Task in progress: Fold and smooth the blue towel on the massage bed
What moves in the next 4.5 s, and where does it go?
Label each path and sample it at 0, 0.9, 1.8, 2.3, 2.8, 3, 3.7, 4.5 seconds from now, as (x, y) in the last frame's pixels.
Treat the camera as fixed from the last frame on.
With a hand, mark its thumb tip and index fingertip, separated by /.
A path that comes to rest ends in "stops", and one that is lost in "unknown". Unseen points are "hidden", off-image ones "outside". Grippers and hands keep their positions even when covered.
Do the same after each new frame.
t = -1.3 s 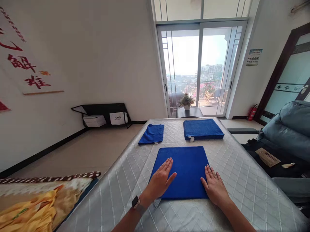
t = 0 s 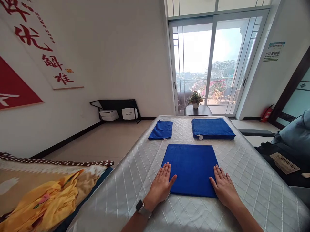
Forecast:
left hand: (175, 178)/(171, 165) (177, 180)/(174, 165) (181, 201)/(178, 181) (167, 199)/(162, 183) (168, 201)/(161, 185) (166, 201)/(161, 186) (170, 197)/(166, 182) (202, 170)/(198, 158)
right hand: (211, 179)/(214, 168) (214, 192)/(217, 179) (217, 194)/(216, 181) (218, 194)/(216, 181) (220, 193)/(218, 180) (220, 192)/(218, 179) (211, 166)/(213, 158) (212, 167)/(213, 158)

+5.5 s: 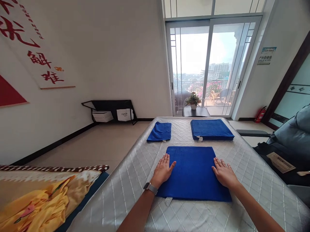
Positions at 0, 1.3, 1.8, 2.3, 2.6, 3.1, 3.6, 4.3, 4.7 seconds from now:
left hand: (175, 164)/(170, 155) (199, 172)/(195, 160) (214, 154)/(211, 149) (195, 153)/(190, 148) (177, 152)/(173, 148) (175, 152)/(170, 147) (175, 152)/(170, 147) (175, 151)/(170, 146) (177, 152)/(172, 148)
right hand: (214, 168)/(214, 160) (207, 154)/(210, 148) (210, 157)/(209, 149) (207, 154)/(210, 148) stops

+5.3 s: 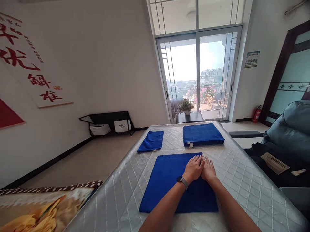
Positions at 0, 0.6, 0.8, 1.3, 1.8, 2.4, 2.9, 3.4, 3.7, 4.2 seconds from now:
left hand: (203, 164)/(202, 157) (176, 163)/(174, 156) (167, 164)/(164, 157) (166, 164)/(163, 157) (166, 163)/(163, 157) (166, 163)/(163, 157) (167, 163)/(164, 156) (206, 176)/(204, 165) (202, 177)/(199, 166) (175, 176)/(171, 166)

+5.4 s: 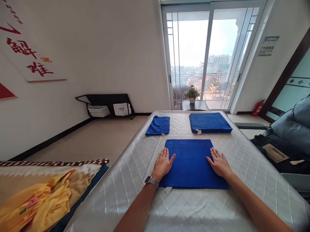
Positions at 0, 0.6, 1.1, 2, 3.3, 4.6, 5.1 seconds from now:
left hand: (174, 156)/(168, 149) (175, 156)/(167, 149) (193, 165)/(186, 154) (203, 175)/(198, 160) (174, 176)/(167, 163) (196, 184)/(195, 167) (174, 185)/(171, 169)
right hand: (207, 158)/(210, 149) (211, 169)/(214, 158) (210, 169)/(212, 159) (209, 170)/(213, 159) (213, 180)/(214, 168) stops

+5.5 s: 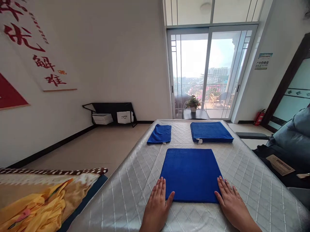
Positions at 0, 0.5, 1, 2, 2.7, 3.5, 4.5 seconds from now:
left hand: (173, 194)/(165, 179) (171, 193)/(164, 179) (194, 190)/(190, 174) (175, 163)/(169, 156) (174, 163)/(168, 156) (171, 162)/(166, 155) (212, 158)/(208, 151)
right hand: (216, 194)/(216, 180) (208, 168)/(211, 160) (209, 169)/(211, 161) unknown

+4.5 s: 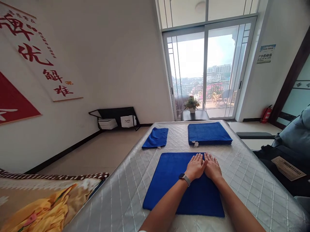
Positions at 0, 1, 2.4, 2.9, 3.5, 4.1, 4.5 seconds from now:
left hand: (206, 162)/(203, 155) (169, 159)/(166, 153) (174, 161)/(172, 154) (171, 160)/(168, 153) stops

